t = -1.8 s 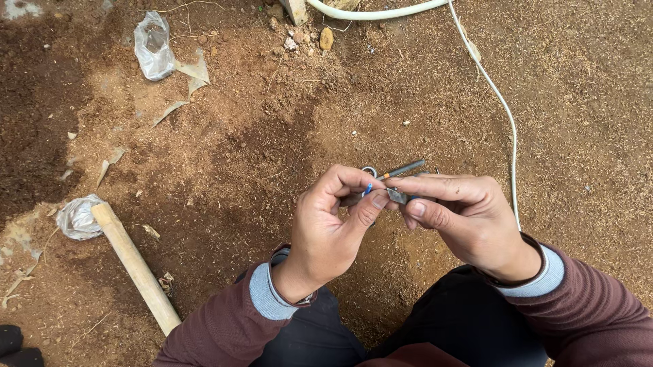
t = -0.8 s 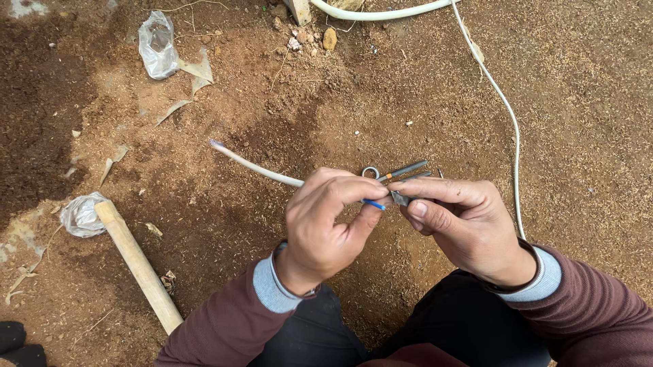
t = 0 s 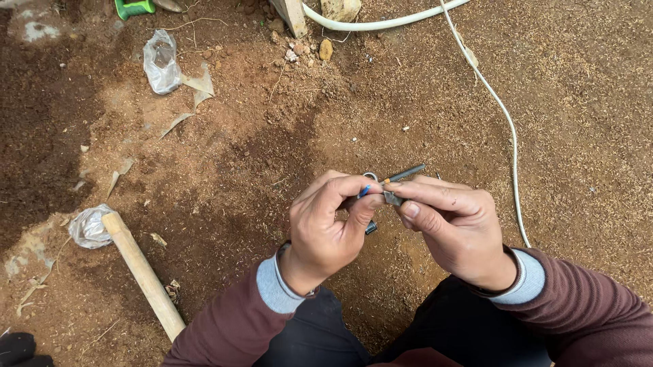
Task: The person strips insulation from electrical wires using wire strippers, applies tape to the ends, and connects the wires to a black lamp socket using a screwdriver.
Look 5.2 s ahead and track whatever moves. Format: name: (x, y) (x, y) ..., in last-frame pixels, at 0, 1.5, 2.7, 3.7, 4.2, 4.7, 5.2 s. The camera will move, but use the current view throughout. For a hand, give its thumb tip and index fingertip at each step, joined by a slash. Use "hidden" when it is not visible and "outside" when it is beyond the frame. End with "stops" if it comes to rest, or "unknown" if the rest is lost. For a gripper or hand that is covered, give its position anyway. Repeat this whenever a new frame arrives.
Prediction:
short white cable with blue and black wires: (337, 207) (325, 211) (297, 218) (259, 244) (250, 249) (251, 245) (330, 221)
small blue-handled knife: (408, 206) (407, 199) (400, 194) (422, 229) (440, 255) (452, 212) (452, 202)
left hand: (383, 197)/(372, 183) (385, 206)/(368, 187) (372, 190)/(369, 177) (386, 225)/(378, 220) (381, 242)/(372, 241) (360, 212)/(358, 211) (378, 209)/(378, 195)
right hand: (406, 211)/(395, 189) (410, 210)/(395, 186) (398, 202)/(385, 181) (397, 234)/(405, 210) (401, 248)/(409, 234) (413, 212)/(408, 199) (413, 196)/(403, 190)

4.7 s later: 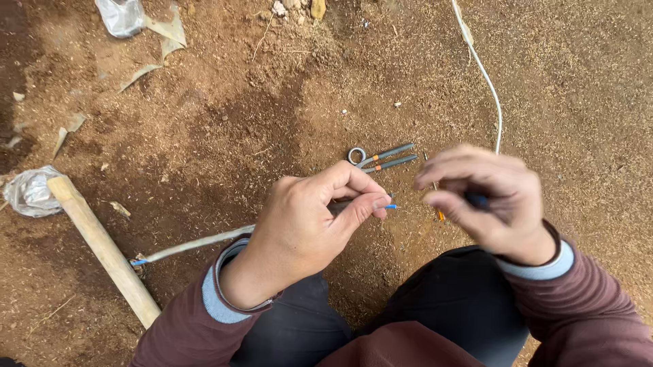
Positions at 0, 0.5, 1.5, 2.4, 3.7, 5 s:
short white cable with blue and black wires: (255, 228) (342, 203) (356, 199) (357, 195) (362, 194) (369, 202)
small blue-handled knife: (474, 200) (476, 189) (438, 204) (436, 201) (432, 187) (431, 188)
left hand: (382, 196)/(378, 194) (401, 194)/(400, 178) (411, 202)/(404, 183) (402, 188)/(396, 180) (400, 196)/(395, 178) (415, 187)/(405, 175)
right hand: (430, 197)/(427, 184) (433, 180)/(424, 174) (437, 211)/(423, 186) (432, 205)/(424, 188) (434, 194)/(415, 175) (445, 203)/(410, 168)

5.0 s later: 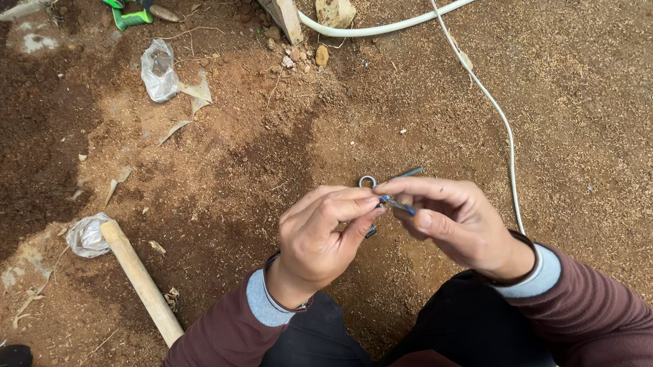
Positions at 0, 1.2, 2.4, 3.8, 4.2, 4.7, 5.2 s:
short white cable with blue and black wires: (342, 224) (315, 205) (434, 177) (534, 158) (506, 184) (458, 216) (459, 213)
small blue-handled knife: (407, 209) (464, 234) (418, 228) stops
black cylindrical lamp socket body: (370, 230) (370, 230) (370, 230) (383, 143) (377, 157) (326, 225) hidden
black domed lamp socket cap: hidden (334, 249) (334, 249) (334, 249) (334, 249) (334, 249) (336, 226)
left hand: (385, 209)/(370, 198) (359, 198)/(358, 200) (412, 107)/(419, 104) (388, 158)/(379, 132) (381, 172)/(373, 147) (335, 235)/(330, 216) (345, 232)/(338, 215)
right hand: (418, 221)/(386, 192) (446, 231)/(457, 218) (427, 168)/(413, 149) (507, 161)/(507, 149) (482, 179)/(482, 170) (435, 223)/(429, 212) (427, 213)/(419, 203)

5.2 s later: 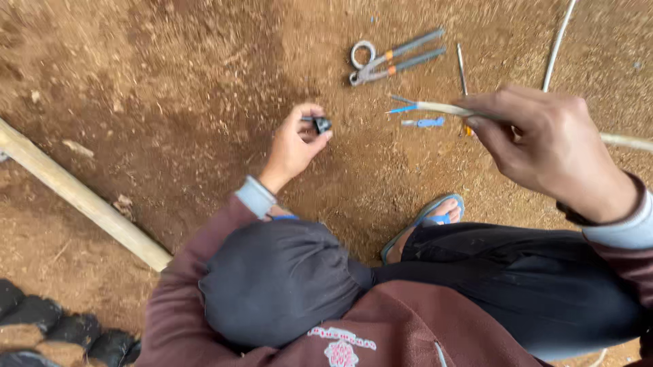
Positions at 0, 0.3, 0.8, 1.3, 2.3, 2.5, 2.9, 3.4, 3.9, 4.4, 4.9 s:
short white cable with blue and black wires: (531, 125) (644, 141) (630, 155) outside outside outside outside outside outside outside outside
black domed lamp socket cap: (321, 125) (371, 69) (394, 85) (393, 85) (436, 129) (492, 158) (504, 164) (448, 119) (434, 116) (478, 103) (436, 103)
left hand: (333, 132)/(324, 107) (368, 111)/(364, 38) (393, 123)/(389, 51) (394, 124)/(395, 53) (428, 166)/(444, 93) (468, 202)/(502, 122) (479, 201)/(527, 128) (462, 141)/(457, 81) (454, 138)/(427, 80) (482, 105)/(455, 77) (425, 72)/(419, 61)
right hand: (473, 120)/(463, 103) (544, 123)/(531, 83) (532, 136)/(520, 103) (534, 145)/(498, 115) (506, 155)/(501, 136) (542, 148)/(573, 141) (573, 191)/(586, 164) (514, 154)/(514, 107) (517, 153)/(530, 95) (533, 122)/(550, 64) (520, 137)/(525, 80)

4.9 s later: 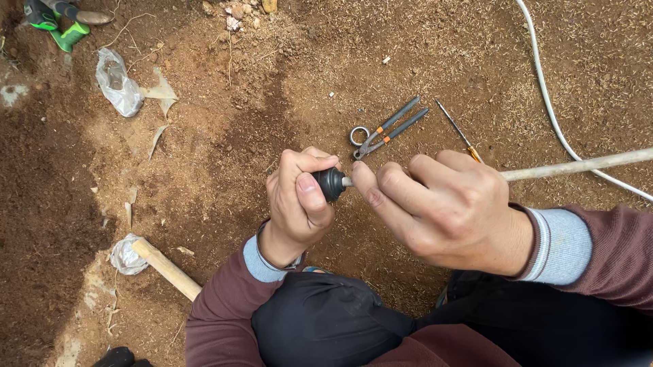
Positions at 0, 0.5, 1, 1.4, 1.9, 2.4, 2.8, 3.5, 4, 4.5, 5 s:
short white cable with blue and black wires: (495, 176) (486, 178) (487, 162) (433, 169) (484, 121) (545, 115) (472, 126) (441, 117) (447, 113) (443, 115) (423, 141)
black domed lamp socket cap: (329, 183) (336, 191) (341, 179) (329, 160) (336, 83) (333, 94) (347, 110) (338, 104) (328, 100) (360, 136) (369, 160)
left hand: (313, 170)/(324, 159) (327, 181)/(332, 168) (331, 162)/(338, 159) (334, 146)/(334, 137) (297, 44)/(350, 45) (308, 40)/(342, 68) (336, 66)/(351, 94) (319, 69)/(336, 87) (305, 62)/(327, 81) (382, 111)/(371, 117) (428, 97)/(447, 99)
right hand: (384, 191)/(357, 162) (378, 198)/(364, 180) (387, 180)/(375, 165) (358, 173)/(359, 158) (383, 109)/(384, 76) (403, 113)/(392, 77) (385, 125)/(396, 121) (377, 115)/(375, 101) (373, 116)/(358, 97) (424, 92)/(408, 80) (448, 74)/(433, 73)

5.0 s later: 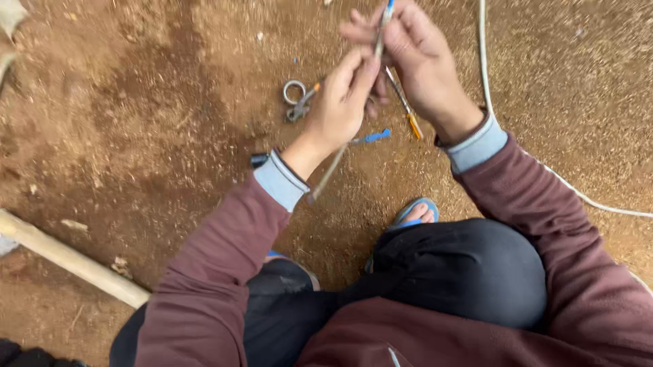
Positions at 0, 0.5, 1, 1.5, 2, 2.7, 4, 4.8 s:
short white cable with blue and black wires: (359, 107) (298, 91) (197, 99) (199, 128) (230, 172) (197, 201) (241, 205) (241, 182)
small blue-handled knife: (372, 137) (365, 141) (361, 158) (343, 9) (268, 132) (281, 147) (282, 188) (266, 170)
black domed lamp socket cap: (300, 122) (308, 146) (308, 146) (308, 146) hidden hidden hidden hidden
left hand: (369, 53)/(389, 58) (290, 5)/(317, 2) (185, 61)/(205, 12) (206, 92)/(240, 73) (259, 139)/(278, 132) (257, 154)/(257, 137) (247, 194)/(290, 190) (243, 168)/(287, 174)
right hand: (392, 26)/(376, 22) (370, 134)/(364, 126) (349, 151)/(351, 142) (373, 17)/(340, 6) (295, 107)/(280, 92) (308, 118)/(278, 102) (283, 148)/(265, 132) (268, 135)/(254, 119)

